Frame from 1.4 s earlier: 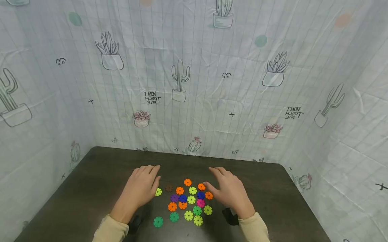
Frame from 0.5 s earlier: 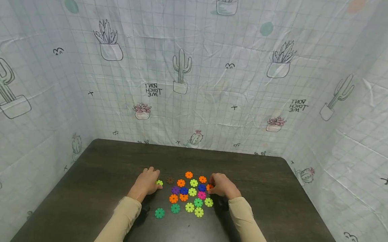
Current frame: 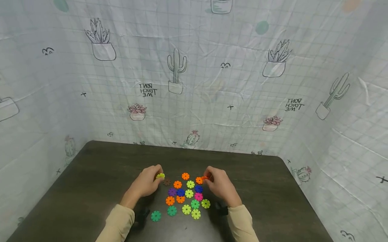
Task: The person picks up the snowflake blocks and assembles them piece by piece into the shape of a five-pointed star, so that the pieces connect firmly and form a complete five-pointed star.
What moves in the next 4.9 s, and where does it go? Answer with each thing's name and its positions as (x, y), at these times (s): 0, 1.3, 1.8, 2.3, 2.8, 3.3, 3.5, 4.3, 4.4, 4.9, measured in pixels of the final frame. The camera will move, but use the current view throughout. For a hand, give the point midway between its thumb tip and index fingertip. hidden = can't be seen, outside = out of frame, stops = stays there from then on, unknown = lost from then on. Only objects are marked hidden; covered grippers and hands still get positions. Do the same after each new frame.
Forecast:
yellow snowflake block: (161, 176) (184, 171) (184, 172) (184, 173) (179, 168) stops
orange snowflake block: (206, 178) (192, 169) (190, 170) (189, 172) (186, 164) stops
orange snowflake block: (199, 180) (199, 180) (199, 180) (199, 180) (199, 180) (201, 180) (204, 180) (193, 166) (191, 167) (189, 168)
left hand: (171, 178) (193, 168) (191, 171) (191, 172) (186, 166) stops
right hand: (210, 180) (199, 168) (199, 169) (198, 170) (203, 165) (205, 180) (207, 182) (200, 167) (199, 167) (197, 169)

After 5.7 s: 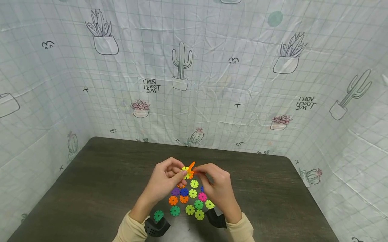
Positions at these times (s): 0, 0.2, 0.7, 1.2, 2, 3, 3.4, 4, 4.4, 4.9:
yellow snowflake block: (186, 172) (186, 172) (186, 169) (174, 165) (147, 171) (145, 174) stops
orange snowflake block: (192, 165) (192, 166) (192, 163) (179, 158) (149, 166) stops
orange snowflake block: (194, 171) (194, 172) (194, 170) (182, 163) (152, 170) stops
brown snowflake block: hidden hidden hidden (170, 181) (170, 181) (170, 181) (169, 181) (177, 172) (182, 171) (185, 173)
blue snowflake block: (202, 189) (202, 189) (202, 189) (202, 189) (202, 189) (205, 188) (205, 192) (205, 181) (197, 168) (194, 171)
pink snowflake block: (202, 197) (202, 197) (202, 197) (202, 197) (202, 197) (202, 197) (202, 200) (200, 205) stops
left hand: (193, 170) (193, 170) (192, 168) (181, 163) (153, 170) (179, 179) (178, 180) (188, 168) (192, 167) (193, 169)
right hand: (201, 172) (202, 172) (201, 172) (204, 167) (210, 187) (211, 188) (211, 192) (209, 182) (203, 169) (202, 172)

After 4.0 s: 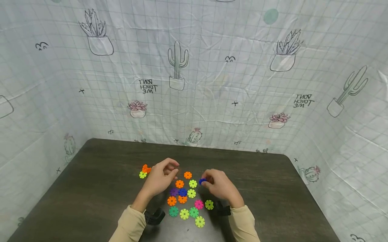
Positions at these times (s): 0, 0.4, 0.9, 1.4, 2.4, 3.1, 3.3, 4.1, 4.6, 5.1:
brown snowflake block: (175, 173) (180, 172) (183, 174) (183, 175) (177, 169) (172, 166) (172, 166) (177, 169) (179, 170) (180, 172)
blue snowflake block: (202, 181) (193, 168) (190, 171) (188, 175) (183, 165) (177, 161) (178, 160) (180, 162) (182, 163) (183, 165)
yellow snowflake block: (192, 194) (192, 194) (192, 194) (192, 194) (192, 194) (192, 194) (191, 195) (186, 169) stops
left hand: (186, 169) (189, 167) (191, 169) (190, 172) (184, 165) (180, 162) (181, 163) (184, 165) (186, 166) (187, 168)
right hand: (207, 182) (201, 169) (199, 172) (199, 173) (198, 165) (196, 196) (198, 197) (196, 169) stops

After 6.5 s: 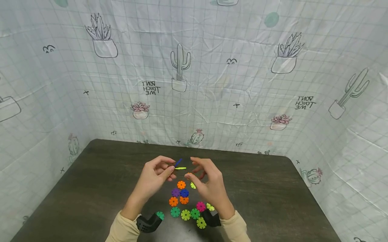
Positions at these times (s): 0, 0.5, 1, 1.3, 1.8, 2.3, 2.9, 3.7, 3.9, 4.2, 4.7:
brown snowflake block: (174, 167) (158, 178) (150, 186) (146, 186) (144, 187) stops
blue snowflake block: (179, 161) (164, 175) (155, 182) (151, 181) (146, 181) stops
yellow snowflake block: (181, 168) (165, 179) (155, 186) (152, 185) (148, 185) stops
green snowflake block: (160, 216) (160, 216) (160, 216) (160, 216) (160, 216) (161, 216) (165, 183) (186, 169) (187, 169) (187, 171) (186, 174)
yellow snowflake block: (193, 186) (193, 186) (193, 186) (196, 185) (198, 188) (199, 189) (194, 176) (197, 167) (197, 168) (195, 169) (192, 172)
left hand: (181, 165) (166, 172) (157, 182) (153, 181) (165, 200) (168, 214) (175, 183) (194, 166) (195, 166) (196, 167) (192, 171)
right hand: (195, 167) (197, 175) (199, 186) (199, 186) (203, 188) (204, 189) (199, 175) (204, 167) (203, 168) (203, 169) (202, 172)

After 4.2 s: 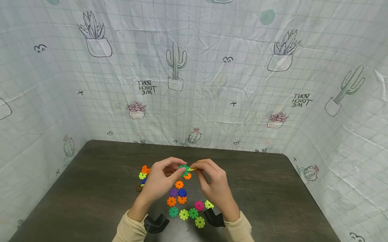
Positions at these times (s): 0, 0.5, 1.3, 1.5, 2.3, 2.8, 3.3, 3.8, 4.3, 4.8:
green snowflake block: (184, 171) (184, 174) (182, 172) (179, 171) (176, 168) (175, 164) (179, 167) (180, 169) (178, 172) (178, 172)
yellow snowflake block: (192, 169) (189, 172) (186, 171) (186, 169) (184, 165) (182, 159) (185, 161) (186, 163) (184, 165) (184, 165)
orange snowflake block: (187, 176) (187, 176) (187, 176) (187, 176) (186, 176) (187, 160) (190, 168) (189, 169) (187, 173) (186, 172)
left hand: (193, 167) (189, 171) (188, 170) (187, 168) (185, 164) (184, 161) (188, 164) (189, 165) (187, 169) (186, 168)
right hand: (200, 168) (199, 172) (196, 169) (197, 162) (195, 176) (195, 161) (199, 169) (198, 170) stops

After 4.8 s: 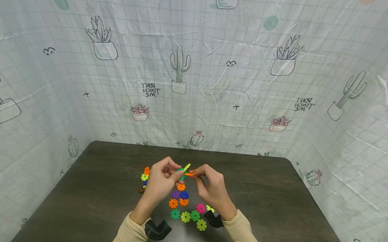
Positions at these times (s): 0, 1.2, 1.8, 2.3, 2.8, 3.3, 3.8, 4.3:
green snowflake block: (181, 173) (180, 173) (154, 169) (122, 186) (122, 190) (123, 193) stops
yellow snowflake block: (187, 167) (185, 166) (161, 163) (127, 182) (129, 188) stops
orange snowflake block: (189, 174) (186, 174) (163, 170) (128, 188) (129, 193) stops
left hand: (189, 170) (188, 169) (165, 165) (131, 183) (135, 178) (181, 206) (184, 206) (183, 202)
right hand: (200, 175) (195, 173) (193, 175) (204, 178) (199, 181) (188, 191) (193, 194) (192, 189)

